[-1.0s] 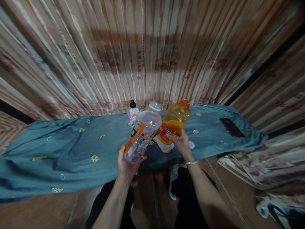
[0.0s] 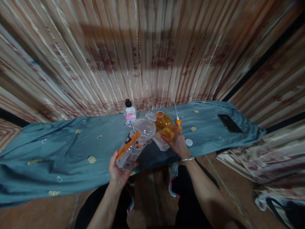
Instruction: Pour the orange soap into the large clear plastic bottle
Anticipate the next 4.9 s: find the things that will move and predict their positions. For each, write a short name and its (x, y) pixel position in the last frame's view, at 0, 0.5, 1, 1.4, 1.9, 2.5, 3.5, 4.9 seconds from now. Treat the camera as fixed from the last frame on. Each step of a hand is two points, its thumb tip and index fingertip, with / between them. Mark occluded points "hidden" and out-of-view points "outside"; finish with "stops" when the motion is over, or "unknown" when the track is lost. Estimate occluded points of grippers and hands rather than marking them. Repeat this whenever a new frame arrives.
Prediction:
large clear plastic bottle with orange label: (135, 142) (135, 143) (134, 142) (134, 141) (132, 141) (132, 142) (127, 140) (126, 140)
left hand: (119, 151)/(126, 147) (117, 150)/(123, 148) (114, 148)/(121, 146) (114, 152)/(120, 146) (115, 152)/(118, 145) (115, 153)/(117, 146) (107, 151)/(109, 143) (107, 149)/(108, 146)

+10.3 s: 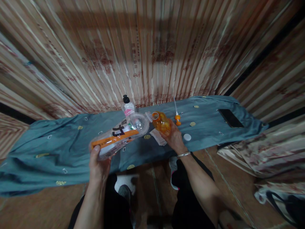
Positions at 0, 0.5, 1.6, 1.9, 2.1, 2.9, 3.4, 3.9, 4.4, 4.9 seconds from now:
left hand: (102, 143)/(101, 140) (100, 142)/(103, 138) (107, 147)/(104, 143) (107, 147)/(104, 144) (107, 146)/(104, 141) (107, 146)/(103, 138) (107, 146)/(103, 138) (105, 146)/(102, 138) (107, 146)/(105, 139) (108, 146)/(105, 140)

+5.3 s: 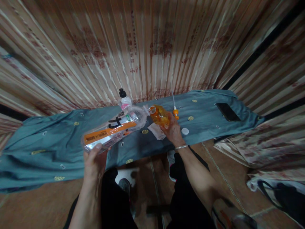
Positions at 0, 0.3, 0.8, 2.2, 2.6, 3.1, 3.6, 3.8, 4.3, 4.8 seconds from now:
left hand: (104, 142)/(101, 137) (103, 142)/(99, 133) (104, 141)/(99, 132) (103, 142)/(97, 130) (103, 141)/(97, 131) (104, 142)/(97, 130) (104, 142)/(97, 130) (104, 142)/(97, 130) (106, 141)/(98, 131) (106, 141)/(99, 132)

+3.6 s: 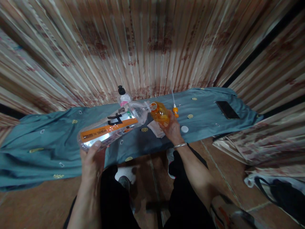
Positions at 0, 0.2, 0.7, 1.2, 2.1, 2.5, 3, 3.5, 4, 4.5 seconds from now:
left hand: (103, 139)/(96, 127) (104, 139)/(97, 127) (105, 139)/(98, 128) (105, 138)/(98, 129) (105, 138)/(99, 129) (105, 138)/(100, 129) (109, 138)/(102, 128) (110, 137)/(104, 127) (109, 138)/(105, 127) (109, 137)/(105, 131)

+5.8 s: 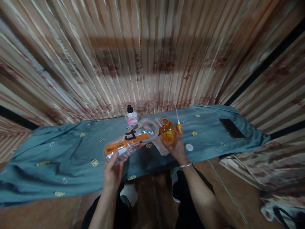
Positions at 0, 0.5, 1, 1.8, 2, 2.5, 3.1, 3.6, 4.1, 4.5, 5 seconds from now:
left hand: (119, 150)/(116, 145) (116, 152)/(114, 147) (116, 150)/(116, 146) (115, 151)/(112, 148) (114, 151)/(113, 150) (113, 150)/(114, 147) (113, 150)/(114, 146) (113, 150)/(113, 146) (110, 150)/(112, 145) stops

